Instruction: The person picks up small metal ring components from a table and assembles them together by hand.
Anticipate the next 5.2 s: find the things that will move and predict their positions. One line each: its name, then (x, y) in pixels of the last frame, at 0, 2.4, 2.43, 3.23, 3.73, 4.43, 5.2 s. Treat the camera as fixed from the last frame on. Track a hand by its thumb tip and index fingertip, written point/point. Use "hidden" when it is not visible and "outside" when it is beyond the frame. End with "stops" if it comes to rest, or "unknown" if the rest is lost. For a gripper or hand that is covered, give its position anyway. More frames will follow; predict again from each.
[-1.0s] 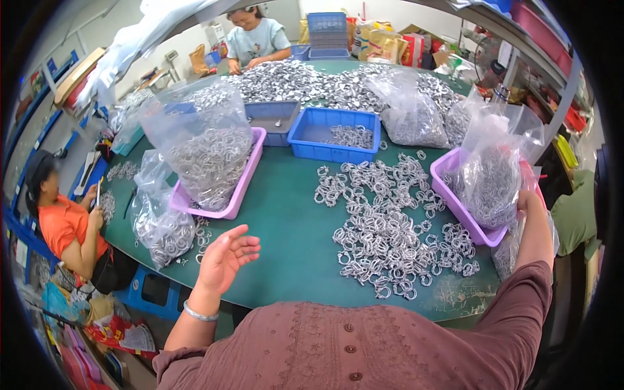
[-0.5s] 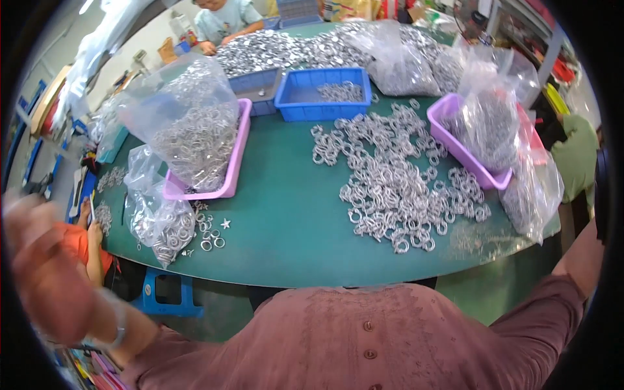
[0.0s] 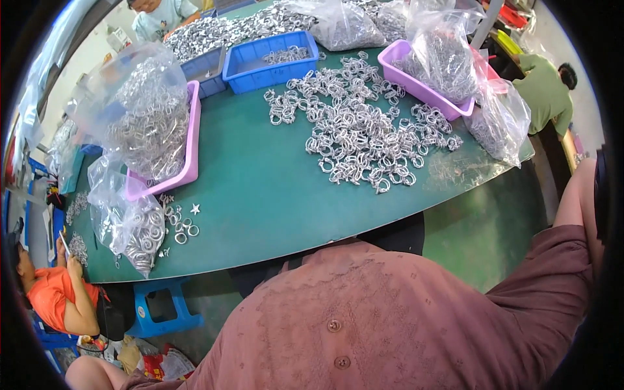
silver double-band metal ring: hidden (290, 162) (288, 164) (280, 170) (282, 173) (323, 166) (326, 166)
left hand: (97, 309)/(81, 257) (275, 168)/(283, 158) (276, 167)/(285, 158) (266, 170)/(278, 164) (271, 170)/(280, 170) (312, 153)/(317, 168) (309, 152)/(318, 168)
right hand: (560, 199)/(506, 42) (303, 161)/(295, 135) (299, 168)/(290, 140) (292, 178)/(284, 165) (295, 180)/(291, 174) (337, 172)/(326, 170) (341, 172)/(332, 170)

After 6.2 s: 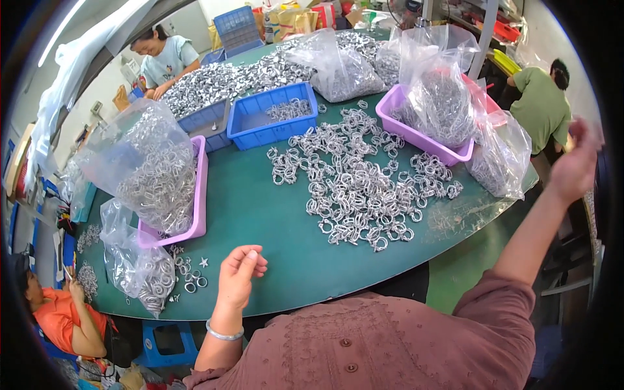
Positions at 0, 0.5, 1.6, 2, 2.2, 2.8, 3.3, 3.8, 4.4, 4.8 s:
silver metal ring with star: hidden hidden hidden hidden (263, 213) (267, 245) (276, 235) (277, 233) (275, 234) (279, 242)
left hand: (253, 252)/(261, 250) (254, 272)/(257, 266) (238, 283)/(242, 276) (251, 276)/(255, 269) (258, 263)/(267, 257) (258, 247)/(264, 232) (271, 242)/(269, 218) (272, 240)/(272, 221) (268, 238)/(273, 222) (273, 248)/(276, 232)
right hand: (563, 129)/(556, 111) (301, 172)/(292, 156) (285, 157)/(281, 156) (270, 92)/(268, 86) (280, 220)/(272, 214) (279, 251)/(274, 234) (288, 240)/(283, 227) (288, 238)/(284, 228) (287, 239)/(282, 230) (288, 248)/(284, 239)

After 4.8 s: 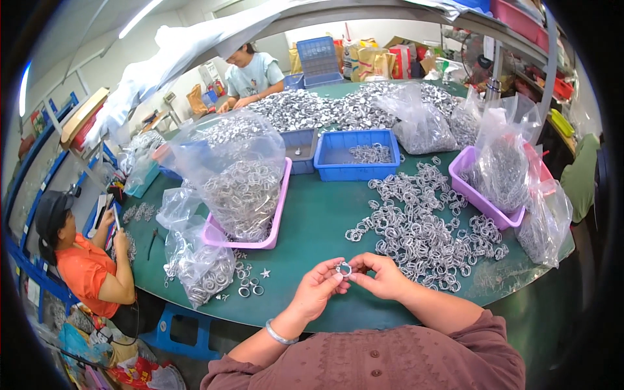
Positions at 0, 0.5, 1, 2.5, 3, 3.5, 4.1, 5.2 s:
right hand: (352, 276)/(350, 267) (351, 279)/(350, 270) (351, 280)/(349, 270) (384, 218)/(382, 202) (348, 282)/(348, 271) (347, 279)/(345, 276) (351, 271)/(349, 270) (353, 271)/(350, 270)

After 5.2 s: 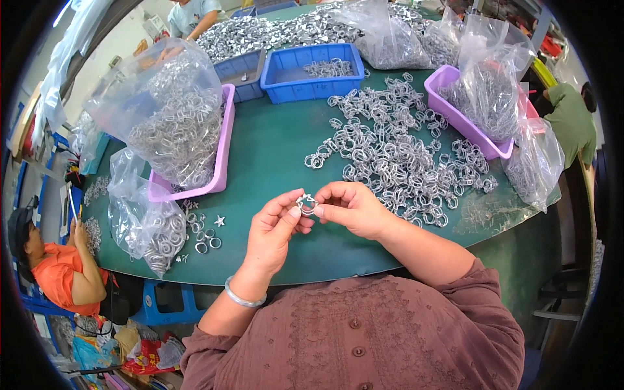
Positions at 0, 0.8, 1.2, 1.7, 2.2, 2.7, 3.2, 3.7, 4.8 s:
silver metal ring with star: (307, 205) (308, 201) (307, 200) (308, 201) (308, 200) (308, 203) (307, 204) (308, 204) (292, 203)
left hand: (295, 208)/(301, 192) (296, 204)/(303, 192) (296, 202)/(304, 191) (296, 201)/(303, 198) (296, 201)/(303, 198) (296, 204)/(302, 192) (301, 207)/(303, 190) (294, 209)/(299, 186) (279, 201)/(295, 193)
right hand: (318, 209)/(314, 207) (319, 206)/(314, 206) (320, 202)/(315, 205) (321, 198)/(316, 205) (321, 198)/(316, 206) (319, 205)/(315, 205) (318, 214)/(318, 204) (318, 214)/(317, 194) (348, 165)/(346, 154)

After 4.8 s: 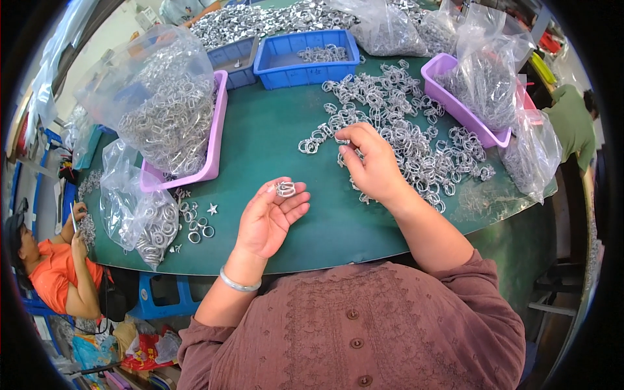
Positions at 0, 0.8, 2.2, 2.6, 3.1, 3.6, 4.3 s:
silver metal ring with star: (286, 189) (265, 206) (269, 206) (270, 208) (270, 211) (271, 214) (275, 212)
silver metal ring with star: hidden (316, 146) (296, 195) (301, 198) (308, 208) (292, 196) (296, 194)
left hand: (272, 187)/(288, 179) (281, 210)/(261, 177) (285, 199)/(281, 188) (295, 203)/(293, 188) (300, 214)/(294, 195) (292, 207)/(286, 194) (296, 205)/(290, 188)
right hand: (343, 150)/(341, 138) (317, 155)/(315, 141) (307, 203)/(295, 188) (315, 202)/(302, 187) (320, 208)/(306, 196) (305, 205)/(291, 185) (308, 204)/(298, 187)

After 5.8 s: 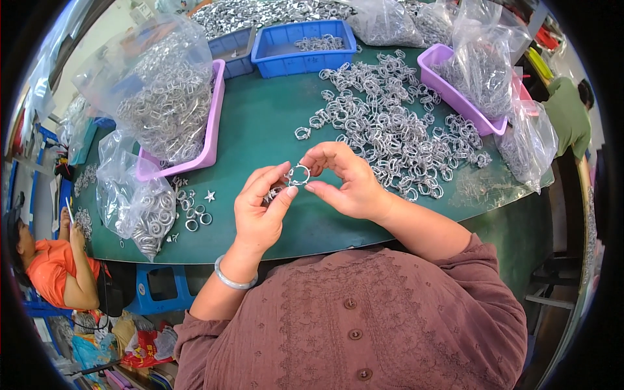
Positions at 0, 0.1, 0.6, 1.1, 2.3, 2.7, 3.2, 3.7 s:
silver metal ring with star: (274, 192) (274, 192) (271, 191) (279, 195) (287, 195) stops
silver metal ring with star: (298, 175) (298, 175) (297, 174) (293, 177) (281, 197) stops
silver metal ring with ornament: (302, 133) (302, 133) (302, 133) (302, 133) (289, 156) (298, 170) stops
left hand: (293, 189)/(289, 165) (293, 190)/(287, 164) (290, 188)/(283, 161) (282, 183)/(288, 166) (276, 173)/(289, 169) (278, 167)/(301, 176) stops
right hand: (311, 187)/(309, 155) (312, 187)/(308, 154) (310, 185)/(307, 153) (312, 184)/(305, 155) (297, 167)/(299, 156) (312, 186)/(303, 158) (308, 180)/(314, 163) (310, 180)/(309, 166)

